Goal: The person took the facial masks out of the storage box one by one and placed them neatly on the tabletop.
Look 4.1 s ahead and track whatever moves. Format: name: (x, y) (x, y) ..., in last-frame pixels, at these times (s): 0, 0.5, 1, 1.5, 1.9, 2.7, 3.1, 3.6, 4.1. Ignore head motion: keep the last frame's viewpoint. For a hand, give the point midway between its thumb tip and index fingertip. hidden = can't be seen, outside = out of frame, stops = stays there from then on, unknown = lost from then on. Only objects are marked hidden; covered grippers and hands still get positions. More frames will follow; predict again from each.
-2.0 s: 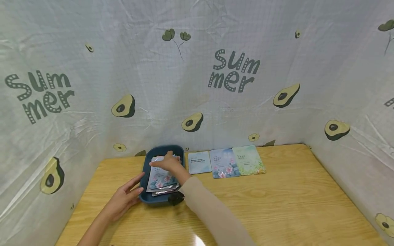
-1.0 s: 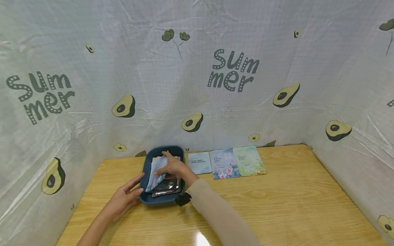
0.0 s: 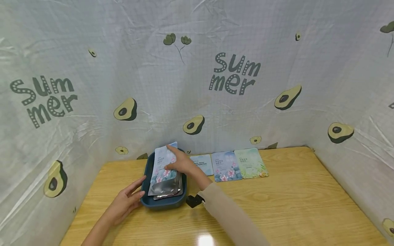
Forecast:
blue floral facial mask packet: (164, 167) (178, 161) (198, 163) (213, 163) (226, 162) (252, 161) (261, 160) (276, 159) (277, 159)
right hand: (163, 156) (176, 153) (196, 155) (211, 155) (224, 156) (249, 155) (258, 155) (271, 157) (272, 157)

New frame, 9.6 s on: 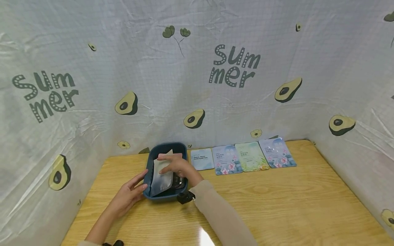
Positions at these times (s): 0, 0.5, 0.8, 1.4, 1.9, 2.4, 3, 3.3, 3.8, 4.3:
cream and silver facial mask packet: (163, 175) (162, 174) (162, 168) (173, 158) (181, 157) (192, 154) (204, 159) (212, 164) (209, 180) (205, 186)
right hand: (156, 166) (158, 166) (159, 164) (170, 154) (178, 152) (189, 150) (202, 156) (209, 160) (205, 176) (202, 181)

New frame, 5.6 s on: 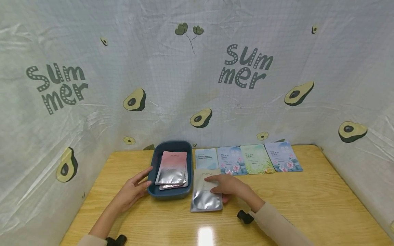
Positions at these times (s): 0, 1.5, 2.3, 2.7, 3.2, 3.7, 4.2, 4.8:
right hand: (205, 186) (167, 157) (167, 160) (166, 157) (166, 159) (167, 157) (162, 159) (161, 158)

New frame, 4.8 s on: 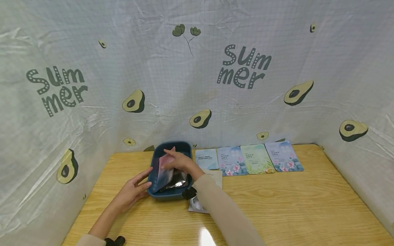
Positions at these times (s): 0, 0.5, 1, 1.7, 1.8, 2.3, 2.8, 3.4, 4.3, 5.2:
pink and silver facial mask packet: (165, 171) (166, 171) (168, 165) (176, 156) (177, 156) (187, 154) (196, 159) (218, 167) (244, 187) (242, 189)
right hand: (160, 159) (161, 160) (164, 159) (172, 150) (174, 150) (184, 148) (193, 152) (215, 160) (238, 178) (235, 181)

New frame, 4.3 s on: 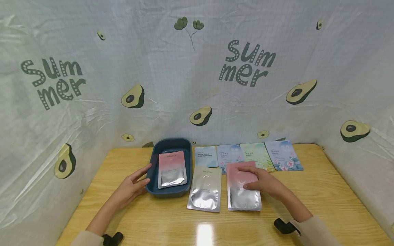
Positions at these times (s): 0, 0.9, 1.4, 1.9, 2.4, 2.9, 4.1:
right hand: (237, 177) (234, 179) (237, 181) (237, 177) (216, 168) (186, 156) (161, 153)

